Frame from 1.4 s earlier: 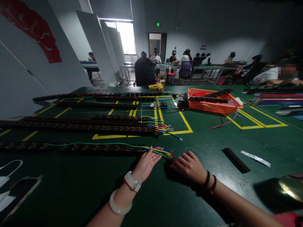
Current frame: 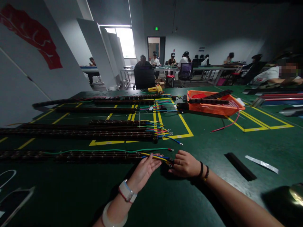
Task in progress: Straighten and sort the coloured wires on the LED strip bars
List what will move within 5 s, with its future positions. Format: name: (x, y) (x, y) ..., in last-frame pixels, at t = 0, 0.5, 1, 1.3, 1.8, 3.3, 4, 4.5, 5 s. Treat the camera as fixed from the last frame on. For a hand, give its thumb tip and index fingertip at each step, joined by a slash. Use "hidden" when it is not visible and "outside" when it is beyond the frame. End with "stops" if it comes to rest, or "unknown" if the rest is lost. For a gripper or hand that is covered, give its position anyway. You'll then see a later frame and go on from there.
left hand: (154, 155)/(156, 155) (154, 156)/(157, 157) (154, 156)/(156, 157) (155, 155)/(158, 157) (156, 157)/(158, 162) (162, 163)/(168, 174) stops
right hand: (170, 172)/(177, 170) (170, 153)/(175, 157) (168, 171)/(176, 167) (169, 158)/(174, 162) (168, 158)/(174, 161) (170, 157)/(177, 164) (170, 158)/(175, 164) (169, 160)/(169, 161) (162, 159)/(161, 148)

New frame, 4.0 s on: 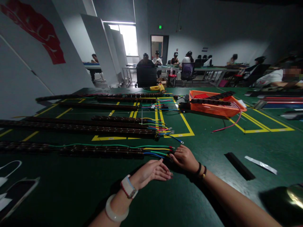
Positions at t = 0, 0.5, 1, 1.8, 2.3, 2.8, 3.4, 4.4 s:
bunch of coloured wires: (157, 151) (156, 151) (154, 152) (150, 151) (149, 151) (147, 151) (158, 155) (159, 155)
left hand: (163, 158)/(169, 171) (163, 158)/(169, 171) (162, 158)/(168, 171) (162, 159)/(167, 163) (157, 152)/(162, 154) (156, 152)/(157, 152) (154, 151)/(158, 152) (157, 153)/(159, 153)
right hand: (171, 155)/(176, 161) (170, 157)/(170, 158) (163, 156)/(162, 145) (156, 157)/(161, 154) (156, 152)/(161, 153) (156, 160)/(153, 153) (174, 172)/(179, 171) (171, 142)/(175, 143)

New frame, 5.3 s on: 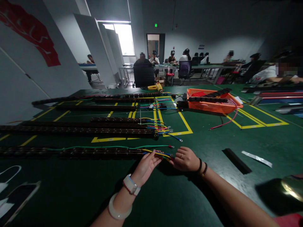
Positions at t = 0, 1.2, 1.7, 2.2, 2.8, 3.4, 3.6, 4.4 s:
bunch of coloured wires: (158, 154) (158, 153) (157, 152) (157, 153) (156, 152) (157, 152) (157, 152) (150, 151)
left hand: (156, 151)/(158, 151) (157, 153)/(157, 153) (156, 152)/(160, 157) (156, 153)/(159, 157) (164, 162)/(168, 173) (164, 162)/(165, 171) stops
right hand: (171, 162)/(177, 163) (169, 167)/(174, 165) (168, 153)/(174, 157) (167, 170)/(174, 164) (167, 164)/(172, 166) (168, 164)/(175, 164) (172, 153)/(177, 157) (156, 157)/(156, 147)

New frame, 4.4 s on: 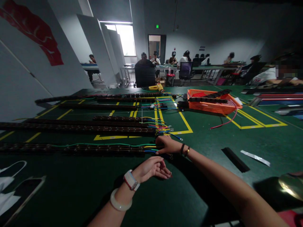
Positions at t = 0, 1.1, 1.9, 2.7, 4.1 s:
bunch of coloured wires: (151, 149) (148, 147) (160, 146) (160, 151) (159, 148)
left hand: (164, 159)/(165, 166) (154, 145)/(158, 146) (157, 141)/(162, 143) (159, 148)/(162, 149) (161, 149)/(162, 151)
right hand: (156, 155)/(156, 145) (156, 149)/(155, 150) (169, 150)/(167, 144) (173, 145)/(176, 147) (172, 145)/(177, 149)

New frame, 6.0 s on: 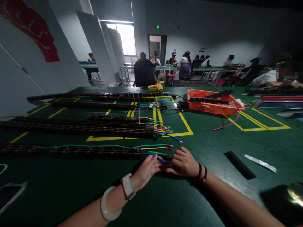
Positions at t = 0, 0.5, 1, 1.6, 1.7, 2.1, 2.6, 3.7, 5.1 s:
bunch of coloured wires: (156, 152) (155, 152) (155, 152) (156, 152) (156, 152) (156, 152) (153, 151) (145, 152) (156, 156)
left hand: (159, 155)/(161, 158) (166, 161)/(168, 174) (166, 162)/(167, 175) (166, 161)/(167, 175) (166, 161)/(167, 175) (166, 161)/(167, 176) (166, 161)/(167, 175) (153, 150)/(159, 152) (152, 150)/(159, 152)
right hand: (168, 170)/(174, 166) (169, 160)/(173, 163) (168, 170)/(173, 169) (176, 152)/(180, 159) (176, 150)/(180, 158) (177, 145)/(177, 152) (165, 150)/(164, 144) (154, 152)/(156, 153) (170, 171)/(176, 178)

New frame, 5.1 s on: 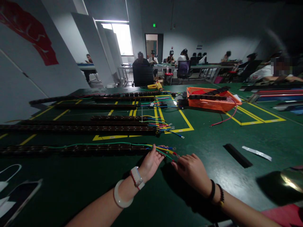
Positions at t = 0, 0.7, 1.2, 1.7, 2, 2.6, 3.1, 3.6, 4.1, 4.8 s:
left hand: (156, 145)/(162, 146) (158, 146)/(162, 146) (159, 146)/(163, 146) (159, 147)/(163, 146) (160, 146)/(163, 146) (160, 148)/(162, 149) (160, 147)/(164, 147) (161, 148)/(165, 149) (161, 149)/(163, 153) (163, 148)/(167, 153)
right hand: (174, 163)/(179, 168) (171, 135)/(175, 138) (170, 140)/(176, 142) (175, 162)/(180, 157) (174, 144)/(180, 149) (171, 144)/(177, 145) (173, 150)/(180, 151) (172, 151)/(177, 153) (169, 150)/(175, 151) (171, 157)/(176, 158)

